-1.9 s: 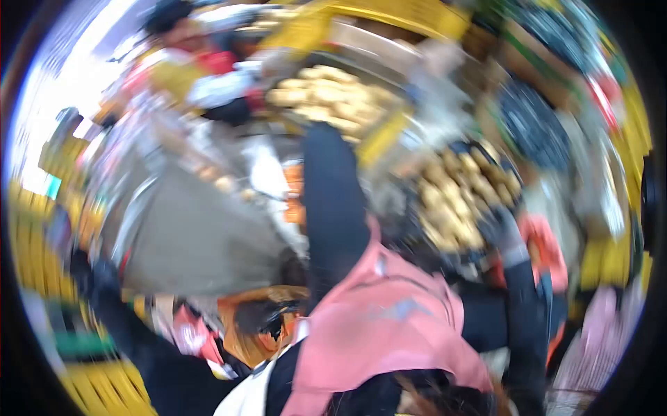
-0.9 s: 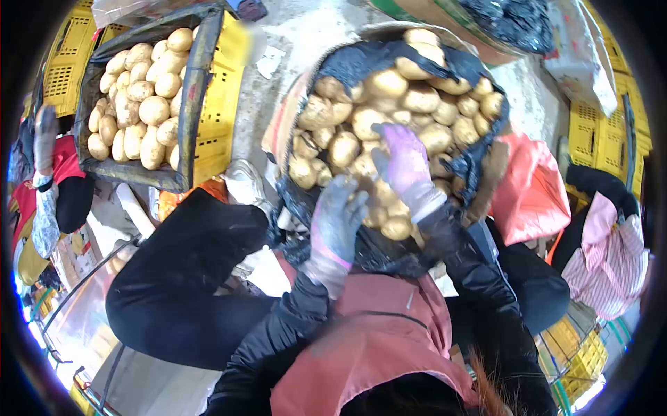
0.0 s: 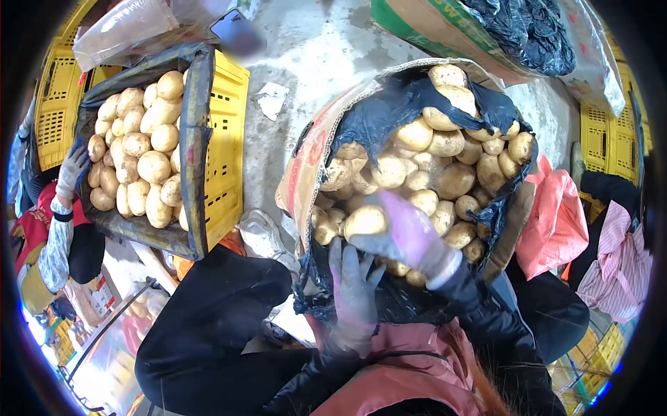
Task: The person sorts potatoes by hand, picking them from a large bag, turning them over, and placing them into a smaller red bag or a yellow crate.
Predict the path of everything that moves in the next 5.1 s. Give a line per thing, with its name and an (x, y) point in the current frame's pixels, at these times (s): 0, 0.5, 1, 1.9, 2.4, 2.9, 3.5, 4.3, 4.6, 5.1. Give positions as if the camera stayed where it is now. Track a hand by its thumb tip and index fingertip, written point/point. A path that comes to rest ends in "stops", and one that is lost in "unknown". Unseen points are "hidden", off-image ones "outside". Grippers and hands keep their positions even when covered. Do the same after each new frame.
round potato with dark blemish: (366, 224) (371, 271) (385, 295) (383, 338) (398, 390) (404, 390) (406, 376) (404, 339) (130, 25) hidden
small oval potato: hidden hidden hidden (415, 376) (430, 398) (416, 400) (416, 397) (439, 366) (472, 330) (473, 326)
left hand: (350, 253)/(343, 238) (364, 266)/(355, 249) (384, 289)/(368, 264) (352, 314)/(368, 292) (401, 409)/(400, 365) (406, 412)/(411, 376) (394, 387)/(407, 361) (379, 337)/(389, 296) (111, 43)/(133, 19) (410, 256)/(404, 211)
right hand: (356, 242)/(372, 205) (396, 277)/(393, 263) (405, 280)/(402, 274) (418, 356)/(398, 331) (402, 398)/(428, 376) (414, 397)/(428, 359) (410, 393)/(431, 350) (440, 352)/(431, 319) (493, 297)/(468, 277) (498, 290)/(474, 275)

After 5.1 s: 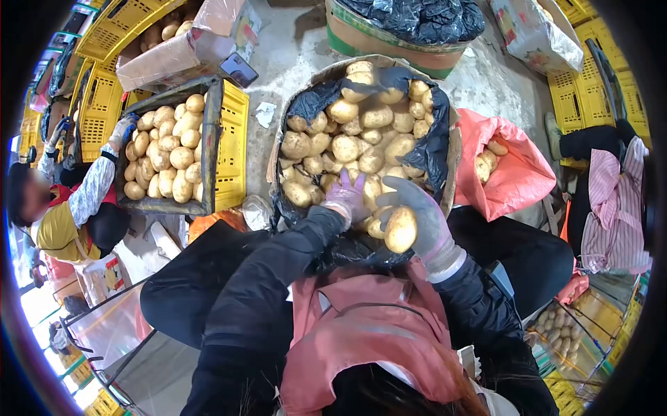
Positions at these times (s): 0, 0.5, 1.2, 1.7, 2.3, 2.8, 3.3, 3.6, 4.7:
small oval potato: (400, 230) (405, 254) (395, 286) (390, 284) (388, 291) (406, 250) (448, 237) (436, 235) (380, 296)
large round pale potato: hidden (340, 194) (359, 242) (357, 246) (348, 260) hidden hidden hidden hidden
left hand: (366, 208)/(358, 175) (345, 202)/(334, 171) (324, 230)/(331, 203) (361, 272)/(357, 220) (325, 264)/(337, 230) unknown
right hand: (405, 187)/(386, 182) (405, 227)/(388, 207) (378, 265)/(369, 222) (366, 267)/(369, 213) (379, 270)/(370, 225) (400, 224)/(384, 200) (465, 203)/(445, 184) (446, 201)/(430, 180) (366, 272)/(355, 238)

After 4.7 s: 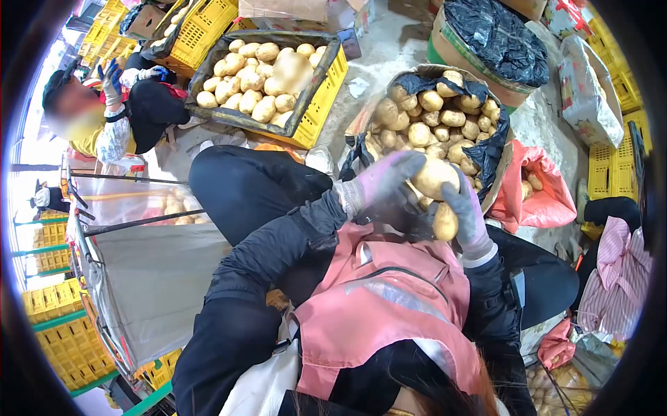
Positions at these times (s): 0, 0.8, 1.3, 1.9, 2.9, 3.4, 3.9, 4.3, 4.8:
small oval potato: (445, 222) (457, 216) (466, 197) (462, 203) (445, 209) (466, 201) (475, 204) (445, 220) (425, 220)
large smooth oval potato: (435, 178) (440, 171) (444, 167) (428, 174) (319, 86) hidden hidden hidden hidden
large oblong pale potato: hidden hidden hidden hidden hidden hidden hidden (417, 169) (420, 183)
left hand: (424, 162)/(427, 159) (430, 199)/(436, 135) (437, 181)/(434, 141) (421, 194)/(431, 147) (308, 84)/(328, 79) (388, 119)/(391, 112) (392, 168)/(387, 148) (419, 154)/(429, 151) (417, 169)/(409, 159)
right hand: (447, 185)/(436, 169) (460, 182)/(444, 160) (442, 192)/(464, 156) (438, 198)/(452, 164) (451, 173)/(441, 167) (464, 182)/(464, 161) (490, 173)/(476, 161) (451, 179)/(440, 169) (406, 201)/(427, 169)

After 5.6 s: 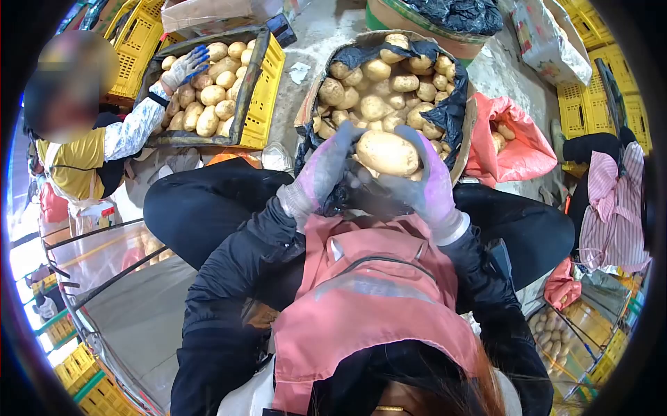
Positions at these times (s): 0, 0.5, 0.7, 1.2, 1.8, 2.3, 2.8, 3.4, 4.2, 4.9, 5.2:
red plastic bag: (507, 142) (507, 142) (507, 142) (507, 142) (507, 142) (507, 142) (507, 142) (507, 142) (507, 142) (507, 142) (490, 144)
small oval potato: (416, 177) (418, 197) (411, 202) (425, 200) (433, 199) (421, 221) (438, 221) (437, 213) (431, 212) (511, 150) (521, 147)
large oblong pale potato: (387, 153) (389, 159) (388, 164) (390, 154) (388, 153) (381, 164) (388, 168) (394, 159) (393, 161) (519, 133) hidden
left hand: (360, 134)/(372, 139) (386, 183)/(383, 135) (382, 191)/(389, 140) (389, 182)/(375, 116) (389, 182)/(379, 124) (398, 177)/(383, 130) (370, 133)/(379, 132) (378, 139)/(382, 125) (393, 156)/(391, 130) (373, 129)/(373, 114) (343, 111)/(347, 95)
right hand: (383, 184)/(394, 137) (404, 169)/(401, 140) (413, 162)/(402, 147) (410, 164)/(396, 151) (401, 162)/(398, 143) (404, 161)/(378, 174) (411, 159)/(381, 186) (422, 149)/(383, 174) (416, 149)/(381, 174) (529, 137)/(516, 125) (525, 132)/(513, 128)

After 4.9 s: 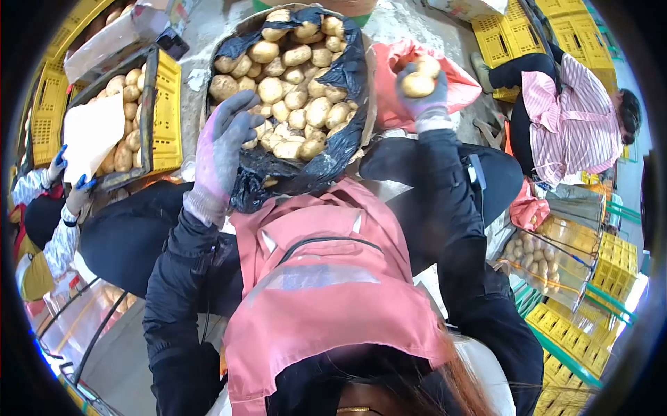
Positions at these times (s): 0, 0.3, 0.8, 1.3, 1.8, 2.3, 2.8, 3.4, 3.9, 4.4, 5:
red plastic bag: (421, 83) (401, 89) (407, 91) (407, 91) (407, 91) (403, 90) (413, 84) (413, 82) (407, 79) stops
small oval potato: (417, 85) (432, 81) (421, 127) hidden hidden hidden hidden hidden hidden hidden hidden
dirt-speckled oval potato: hidden hidden hidden (269, 124) (280, 134) (283, 129) (281, 130) (246, 133) (258, 145) (266, 153) (276, 110)
left hand: (244, 111)/(248, 95) (209, 104)/(216, 87) (214, 113)/(222, 96) (277, 125)/(267, 103) (290, 143)/(276, 118) (296, 137)/(276, 116) (294, 136)/(276, 113) (266, 137)/(251, 117) (247, 106)/(256, 108) (205, 99)/(225, 90) (245, 110)/(255, 96)
right hand: (440, 69)/(421, 61) (436, 67)/(422, 67) (280, 156)/(275, 142) (264, 115)/(270, 104) (460, 84)/(468, 88) (435, 100)/(426, 105) (454, 85)/(456, 87) (454, 84)/(454, 84) (270, 146)/(259, 133) (269, 173)/(263, 142) (290, 125)/(276, 99)

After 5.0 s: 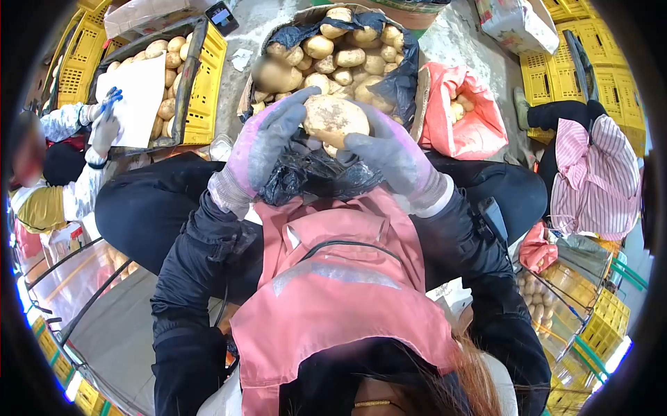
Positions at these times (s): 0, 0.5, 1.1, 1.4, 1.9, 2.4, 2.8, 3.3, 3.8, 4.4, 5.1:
dirt-speckled oval potato: (336, 120) (331, 125) (325, 135) (324, 134) (326, 129) (328, 131) (330, 132) (329, 130) (452, 80) (476, 104) (476, 104)
left hand: (305, 114)/(313, 98) (334, 144)/(322, 91) (314, 126)/(321, 112) (300, 126)/(317, 106) (304, 116)/(313, 102) (290, 115)/(308, 100) (323, 150)/(316, 104) (297, 119)/(301, 100) (280, 115)/(289, 98) (340, 138)/(338, 113) (368, 147)/(380, 125)
right hand: (351, 141)/(336, 107) (336, 154)/(346, 103) (327, 165)/(336, 116) (333, 158)/(335, 114) (342, 153)/(338, 101) (342, 162)/(340, 101) (339, 160)/(343, 100) (349, 143)/(324, 123) (451, 93)/(445, 84) (340, 129)/(323, 134) (375, 89)/(352, 95)

